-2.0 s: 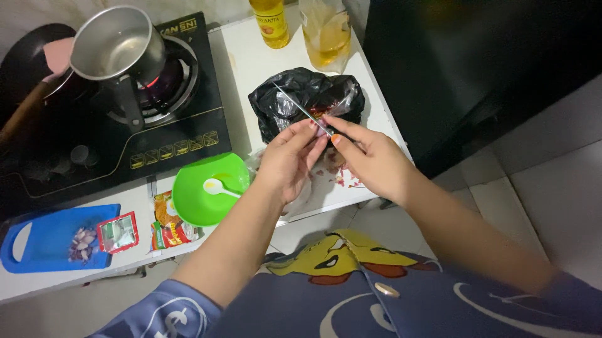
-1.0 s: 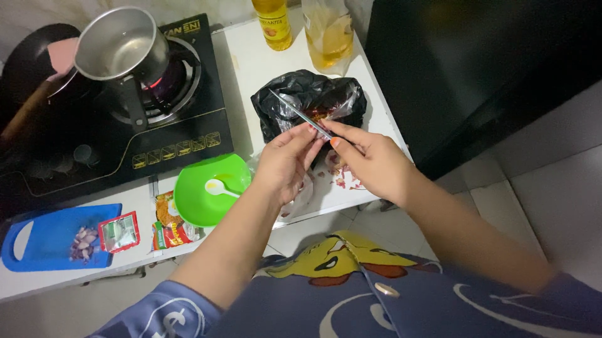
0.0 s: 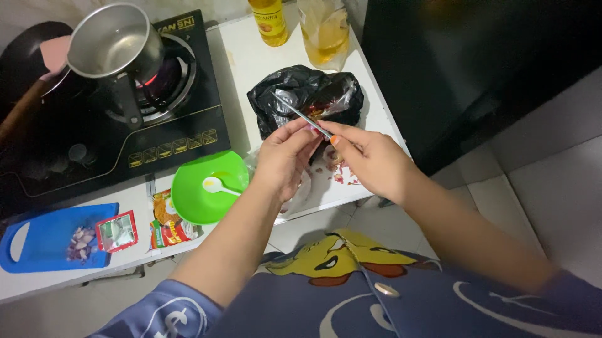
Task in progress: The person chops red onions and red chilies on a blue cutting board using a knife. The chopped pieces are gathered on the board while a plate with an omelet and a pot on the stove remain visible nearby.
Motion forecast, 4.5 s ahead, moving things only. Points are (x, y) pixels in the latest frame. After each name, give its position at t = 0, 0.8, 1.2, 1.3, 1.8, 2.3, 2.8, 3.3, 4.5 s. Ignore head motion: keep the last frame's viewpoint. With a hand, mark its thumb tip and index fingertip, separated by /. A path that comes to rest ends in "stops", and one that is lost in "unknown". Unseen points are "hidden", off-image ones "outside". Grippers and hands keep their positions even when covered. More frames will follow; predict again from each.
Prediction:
light blue knife: (326, 133) (345, 129) (327, 134) (327, 132) (338, 129) (333, 131) (327, 133) (334, 131) (335, 130)
right hand: (336, 143)/(322, 124) (352, 132)/(334, 119) (336, 144)/(326, 123) (335, 144)/(324, 123) (345, 135)/(327, 123) (341, 140)/(324, 125) (335, 143)/(322, 120) (344, 138)/(327, 129) (343, 139)/(331, 122)

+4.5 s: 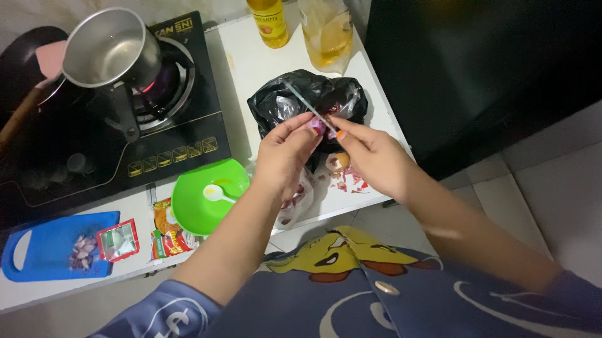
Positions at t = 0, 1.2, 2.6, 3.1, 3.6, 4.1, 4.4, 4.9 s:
light blue knife: (334, 131) (337, 129) (327, 135) (339, 133) (340, 132) (329, 138) (343, 139) (371, 129)
small red onion: (317, 126) (315, 127) (318, 129) (319, 127) (315, 133) (318, 137) (318, 135) (296, 145)
left hand: (309, 130)/(311, 117) (302, 131)/(309, 121) (310, 133)/(315, 123) (309, 130)/(318, 121) (307, 137)/(314, 126) (314, 140)/(316, 134) (310, 141)/(315, 130) (287, 152)/(294, 139)
right hand: (342, 139)/(330, 122) (346, 135)/(327, 129) (335, 144)/(321, 124) (345, 130)/(326, 124) (347, 139)/(333, 131) (336, 147)/(325, 129) (348, 139)/(333, 134) (368, 147)/(375, 163)

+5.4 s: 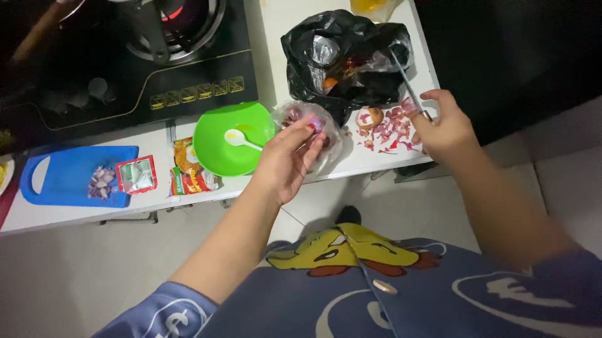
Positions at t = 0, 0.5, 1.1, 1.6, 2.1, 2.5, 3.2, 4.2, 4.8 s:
light blue knife: (416, 100) (416, 101) (270, 107) (113, 197) (93, 202) (92, 202) (86, 203) (90, 207) (104, 204)
small red onion: (315, 125) (245, 141) (108, 193) (82, 204) (66, 189) (73, 180) (82, 179) stops
left hand: (306, 129)/(314, 118) (233, 147)/(246, 133) (100, 199)/(109, 183) (72, 205)/(77, 196) (67, 193)/(65, 187) (74, 182)/(75, 178) (80, 180)/(82, 178) stops
right hand: (410, 114)/(423, 98) (403, 115)/(410, 126) (272, 129)/(284, 102) (123, 208)/(128, 195) (94, 214)/(106, 201) (90, 212)/(103, 201) (85, 221)/(98, 214) (86, 220)/(101, 221) (99, 215)/(115, 215)

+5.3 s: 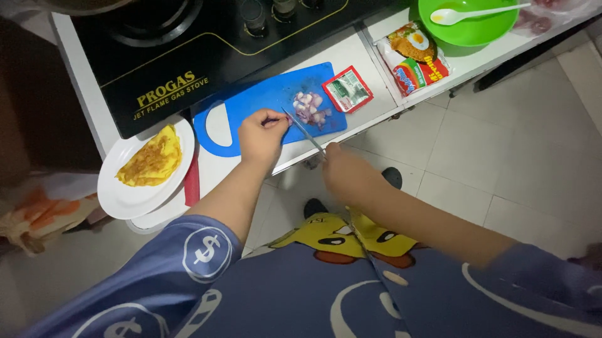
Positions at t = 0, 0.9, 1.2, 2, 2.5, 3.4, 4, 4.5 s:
right hand: (325, 163)/(334, 161) (323, 160)/(332, 162) (323, 161)/(330, 161) (326, 164)/(333, 164) (325, 159)/(334, 161) (328, 160)/(334, 158) (320, 152)/(329, 153) (320, 154)/(328, 154)

